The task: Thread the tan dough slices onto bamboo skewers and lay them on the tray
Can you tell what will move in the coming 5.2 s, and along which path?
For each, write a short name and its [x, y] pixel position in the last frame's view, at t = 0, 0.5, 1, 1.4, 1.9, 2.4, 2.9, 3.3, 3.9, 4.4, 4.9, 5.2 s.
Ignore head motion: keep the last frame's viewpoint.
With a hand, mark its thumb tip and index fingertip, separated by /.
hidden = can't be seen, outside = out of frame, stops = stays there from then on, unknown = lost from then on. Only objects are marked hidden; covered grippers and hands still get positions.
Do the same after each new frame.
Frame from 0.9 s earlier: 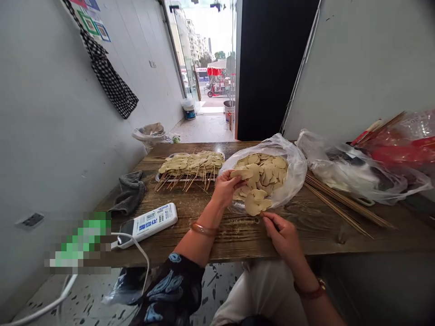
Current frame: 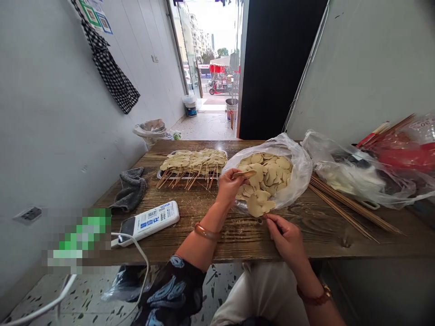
tan dough slice: [245, 174] [245, 175] [249, 177] [247, 176] [245, 174] [244, 174] [247, 175] [249, 176] [249, 177] [248, 179] [251, 179] [253, 177]

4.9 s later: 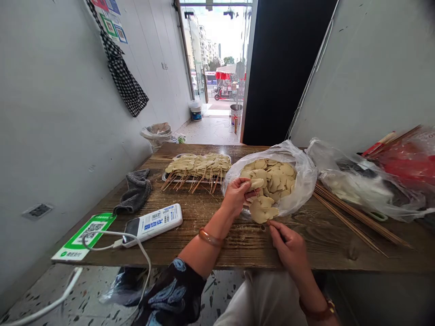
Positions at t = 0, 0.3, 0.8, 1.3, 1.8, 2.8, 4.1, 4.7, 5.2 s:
bamboo skewer with tan dough slices: [263, 211] [263, 211] [263, 211] [268, 209] [267, 209] [265, 205] hidden [283, 200] [263, 204]
tan dough slice: [255, 184] [257, 183] [259, 183] [268, 189] [269, 188] [264, 187] hidden [281, 190] [259, 189]
left hand: [253, 181]/[249, 181] [254, 182]/[249, 182] [258, 184]/[250, 184] [265, 190]/[260, 189] [266, 191]/[261, 193] [264, 188]/[267, 188] [256, 180]/[258, 179] [256, 179]/[249, 177] [250, 175]/[246, 173]

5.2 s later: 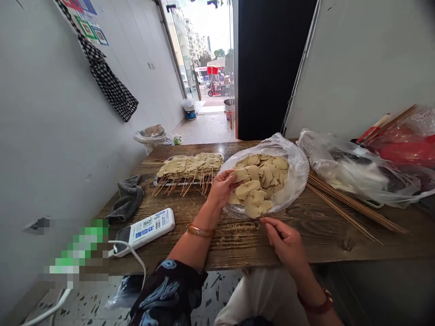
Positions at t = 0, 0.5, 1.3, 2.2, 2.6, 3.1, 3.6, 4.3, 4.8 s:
left hand: [238, 175]/[235, 172] [238, 176]/[235, 173] [239, 176]/[236, 173] [242, 178]/[239, 177] [240, 179]/[237, 176] [239, 179]/[237, 177] [238, 178]/[236, 178] [243, 180]/[238, 179] [246, 182]/[242, 181]

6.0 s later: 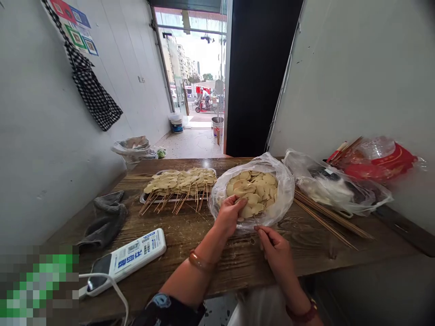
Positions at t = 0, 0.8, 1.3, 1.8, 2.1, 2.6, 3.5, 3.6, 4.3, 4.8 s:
bamboo skewer with tan dough slices: [251, 206] [252, 210] [248, 212] [250, 212] [252, 211] [246, 215] [246, 215] [248, 214] [249, 211] [253, 211]
left hand: [250, 200]/[250, 196] [249, 201]/[250, 202] [242, 197]/[240, 198] [245, 198]/[243, 200] [247, 198]/[247, 200] [233, 190]/[233, 193] [236, 192]/[237, 195] [234, 189]/[238, 192] [241, 191]/[251, 194] [246, 196]/[247, 197]

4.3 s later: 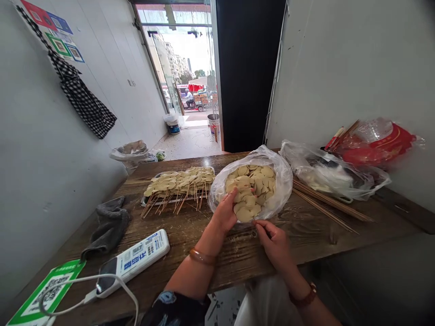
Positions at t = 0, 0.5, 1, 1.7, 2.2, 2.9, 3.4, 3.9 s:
left hand: [238, 187]/[249, 188] [243, 191]/[245, 192] [243, 191]/[245, 191] [243, 190]/[244, 188] [238, 189]/[239, 188] [237, 191]/[238, 188] [234, 186]/[238, 187] [253, 198]/[247, 189]
right hand: [257, 224]/[251, 225] [261, 224]/[255, 224] [261, 225]/[255, 225] [258, 227]/[252, 225] [254, 229]/[249, 231] [251, 231]/[248, 234] [254, 227]/[249, 228] [261, 223]/[255, 222]

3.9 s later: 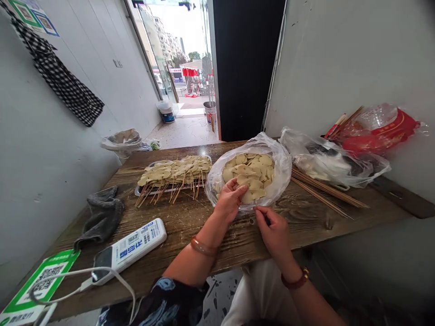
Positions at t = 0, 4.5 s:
left hand: [250, 187]/[245, 178] [235, 178]/[236, 186]
right hand: [258, 211]/[252, 210] [203, 184]/[201, 185]

